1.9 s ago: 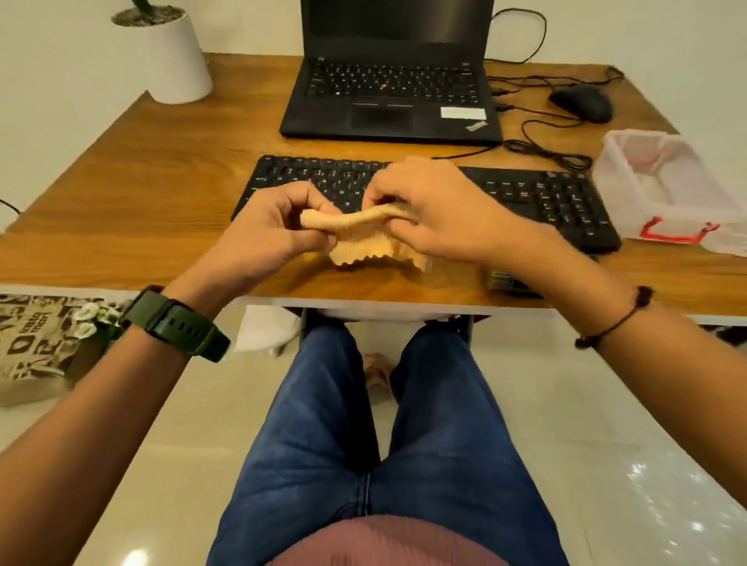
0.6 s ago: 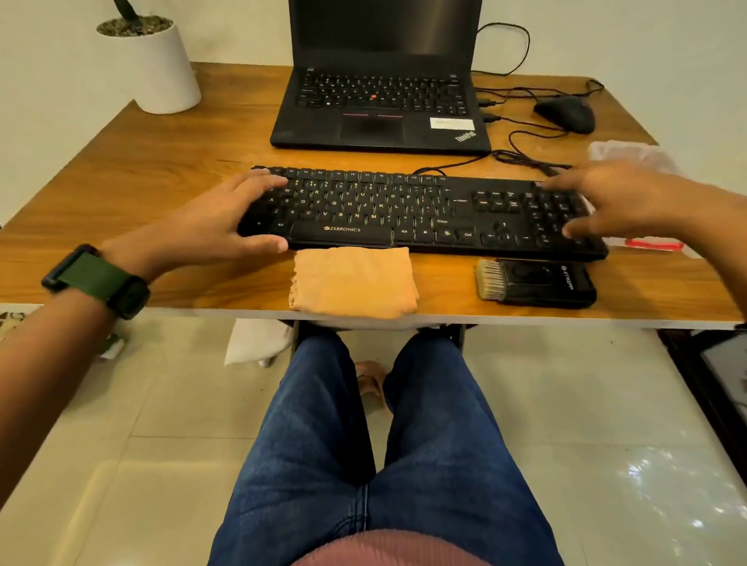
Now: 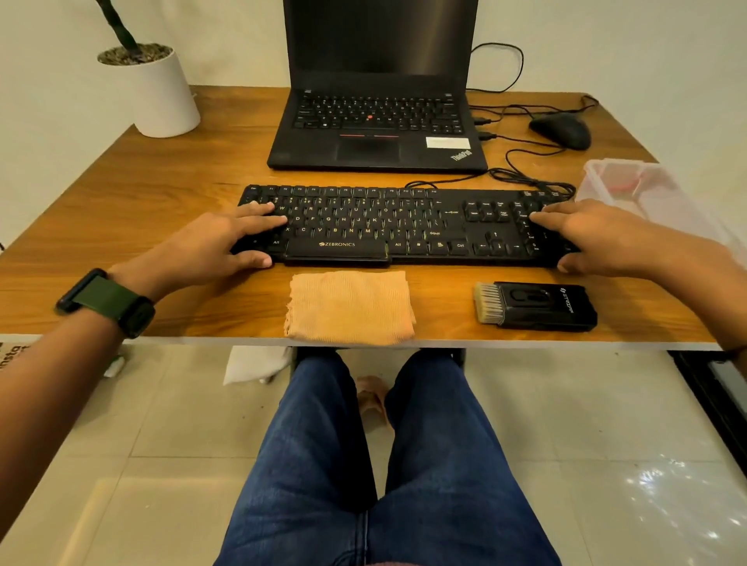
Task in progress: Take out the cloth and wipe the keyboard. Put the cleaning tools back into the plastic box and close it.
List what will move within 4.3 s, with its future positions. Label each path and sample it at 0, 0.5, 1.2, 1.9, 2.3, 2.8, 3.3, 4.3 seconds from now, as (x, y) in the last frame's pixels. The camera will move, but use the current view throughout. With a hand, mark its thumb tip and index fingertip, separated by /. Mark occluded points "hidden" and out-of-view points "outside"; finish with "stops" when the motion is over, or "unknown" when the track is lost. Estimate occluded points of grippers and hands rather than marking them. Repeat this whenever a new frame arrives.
yellow cleaning cloth: (350, 307) (350, 307) (350, 307) (353, 308) (450, 237) (677, 144) (649, 172) (651, 203)
black external keyboard: (406, 225) (394, 199) (366, 192) stops
left hand: (272, 257)/(290, 209) (272, 227)/(286, 185) (306, 250)/(314, 212) (324, 318)/(332, 300) (412, 221)/(428, 204) (628, 110)/(646, 114) (634, 155)/(654, 156) (598, 244)/(597, 223)
right hand: (557, 264)/(527, 207) (534, 229)/(507, 179) (435, 254)/(406, 197) (380, 328)/(352, 301) (488, 226)/(467, 202) (737, 144)/(724, 128) (669, 217)/(673, 179) (591, 243)/(579, 220)

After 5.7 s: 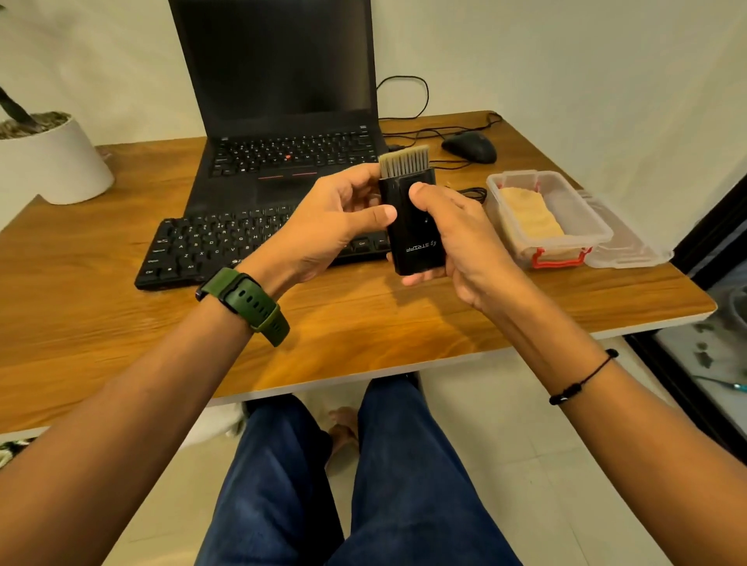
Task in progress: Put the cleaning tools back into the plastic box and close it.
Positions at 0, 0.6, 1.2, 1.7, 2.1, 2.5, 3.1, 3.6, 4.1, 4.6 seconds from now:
black retractable cleaning brush: (411, 216) (414, 218) (416, 216) (418, 221) (468, 177) (551, 165) (537, 202) (552, 210) stops
clear plastic lid: (624, 237) (624, 237) (624, 237) (624, 237) (624, 237) (624, 237) (624, 237) (623, 235) (618, 232) (563, 158)
left hand: (397, 214)/(404, 172) (400, 214)/(409, 169) (401, 208)/(408, 162) (401, 214)/(412, 167) (441, 173)/(443, 155) (525, 174)/(534, 165) (526, 177)/(536, 174) (600, 175)/(615, 177) (606, 185)/(625, 186) (570, 133)/(577, 139)
right hand: (407, 186)/(394, 197) (412, 207)/(399, 200) (411, 193)/(401, 197) (413, 211)/(401, 205) (443, 218)/(479, 136) (522, 186)/(555, 162) (516, 196)/(531, 190) (635, 227)/(661, 239) (663, 225)/(658, 218) (560, 148)/(557, 133)

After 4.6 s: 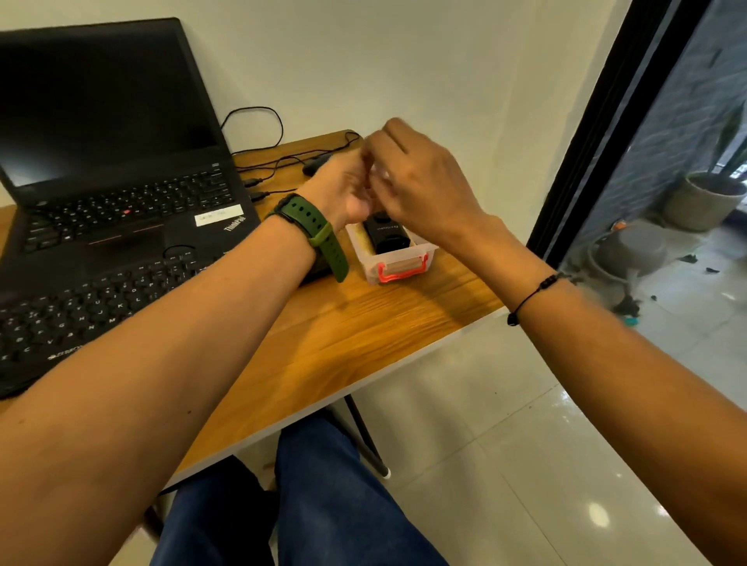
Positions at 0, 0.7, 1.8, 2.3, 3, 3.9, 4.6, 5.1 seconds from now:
clear plastic lid: (376, 181) (376, 207) (384, 217) (384, 215) (386, 218) stops
left hand: (389, 152)/(394, 157) (354, 208)/(351, 224) (359, 216)/(339, 191) (362, 218)/(379, 207) (364, 216)/(380, 205) stops
right hand: (372, 171)/(368, 156) (417, 194)/(417, 201) (422, 199)/(418, 219) (397, 287)/(394, 241) (405, 257)/(403, 243) (344, 183)/(357, 189) (329, 173)/(347, 190) (360, 198)/(347, 187)

